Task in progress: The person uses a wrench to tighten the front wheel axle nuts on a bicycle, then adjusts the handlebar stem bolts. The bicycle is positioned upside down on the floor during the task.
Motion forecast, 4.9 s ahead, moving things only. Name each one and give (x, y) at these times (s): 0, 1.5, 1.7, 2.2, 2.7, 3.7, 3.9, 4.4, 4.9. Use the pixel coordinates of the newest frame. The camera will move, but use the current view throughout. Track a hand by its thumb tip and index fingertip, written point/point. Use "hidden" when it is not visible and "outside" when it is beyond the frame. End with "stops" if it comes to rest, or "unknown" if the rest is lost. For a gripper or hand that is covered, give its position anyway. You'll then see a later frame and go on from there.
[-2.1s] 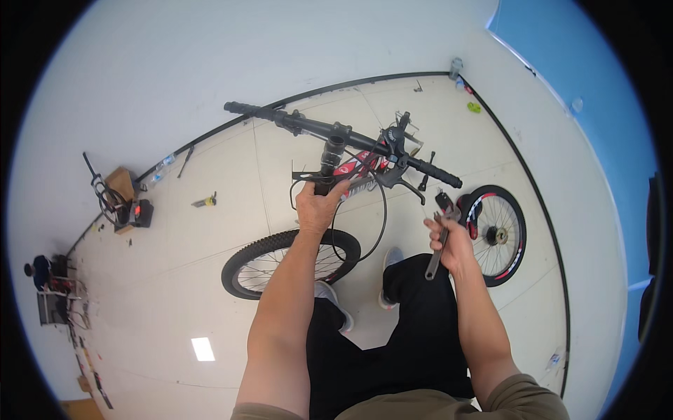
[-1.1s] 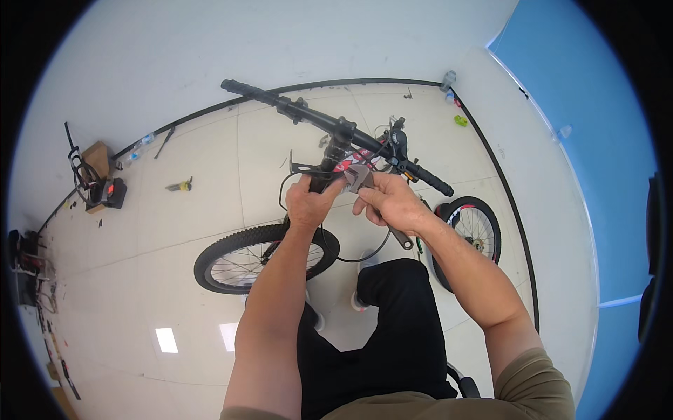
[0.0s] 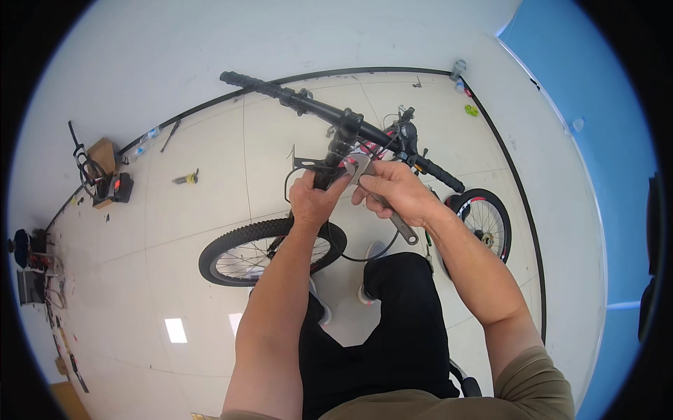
silver adjustable wrench: (383, 199) (385, 205) (382, 206) (378, 201) (368, 192) (378, 190) (376, 193) (374, 193) (371, 198)
right hand: (362, 179)/(356, 184) (370, 171)/(358, 188) (370, 172)/(354, 187) (362, 173)/(369, 177) (356, 157)/(357, 158) (364, 165)/(369, 156) (363, 170)/(367, 160) (365, 172)/(368, 159) (360, 177)/(361, 164)

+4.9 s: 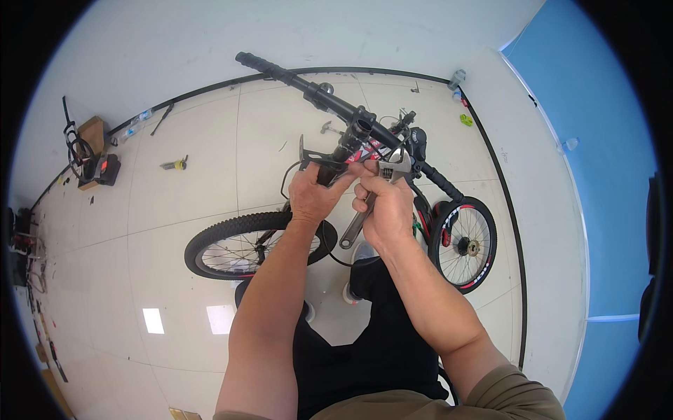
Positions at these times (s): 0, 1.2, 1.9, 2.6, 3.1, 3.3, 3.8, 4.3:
silver adjustable wrench: (373, 198) (433, 308) (451, 255) (452, 256) (450, 254) (451, 254) (446, 257) (445, 257)
left hand: (353, 177)/(332, 166) (340, 168)/(315, 144) (339, 162)/(313, 139) (322, 164)/(314, 137) (323, 161)/(314, 135) (323, 161)/(315, 135) (329, 165)/(313, 136) (330, 168)/(312, 134)
right hand: (365, 177)/(367, 163) (436, 289)/(438, 285) (463, 228)/(459, 223) (456, 229)/(455, 223) stops

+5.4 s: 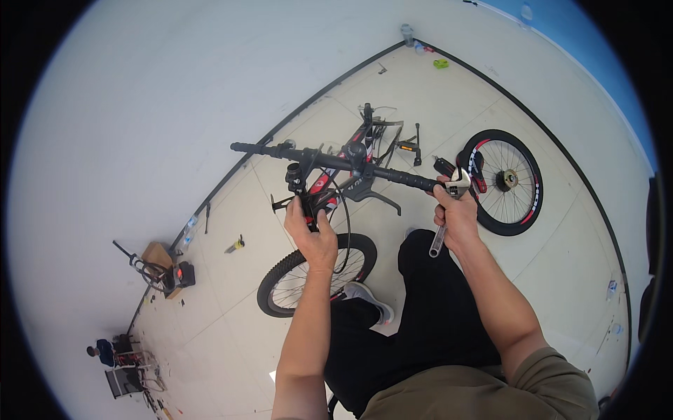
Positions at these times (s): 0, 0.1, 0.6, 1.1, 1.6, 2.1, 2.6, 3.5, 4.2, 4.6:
left hand: (320, 212)/(295, 196) (323, 214)/(303, 197) (314, 224)/(316, 220) (307, 231)/(309, 230) (298, 241)/(292, 230) (308, 221)/(296, 206) (309, 219)/(308, 200) (309, 196)/(287, 188) (324, 192)/(300, 189) (313, 206)/(303, 202)

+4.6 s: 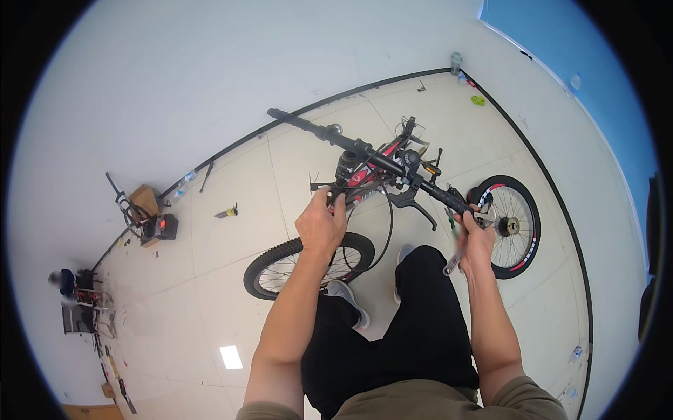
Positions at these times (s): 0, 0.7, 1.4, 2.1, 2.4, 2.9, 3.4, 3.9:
silver adjustable wrench: (466, 246) (467, 239) (474, 238) (363, 208) stops
left hand: (338, 196)/(329, 189) (339, 184)/(333, 168) (344, 180)/(335, 170) (337, 182)/(323, 159) (341, 183)/(326, 165) (341, 183)/(324, 178) stops
right hand: (465, 212)/(469, 205) (460, 212)/(465, 204) (467, 213)/(471, 203) (351, 188)/(348, 174) (350, 193)/(347, 174) (352, 189)/(346, 177) stops

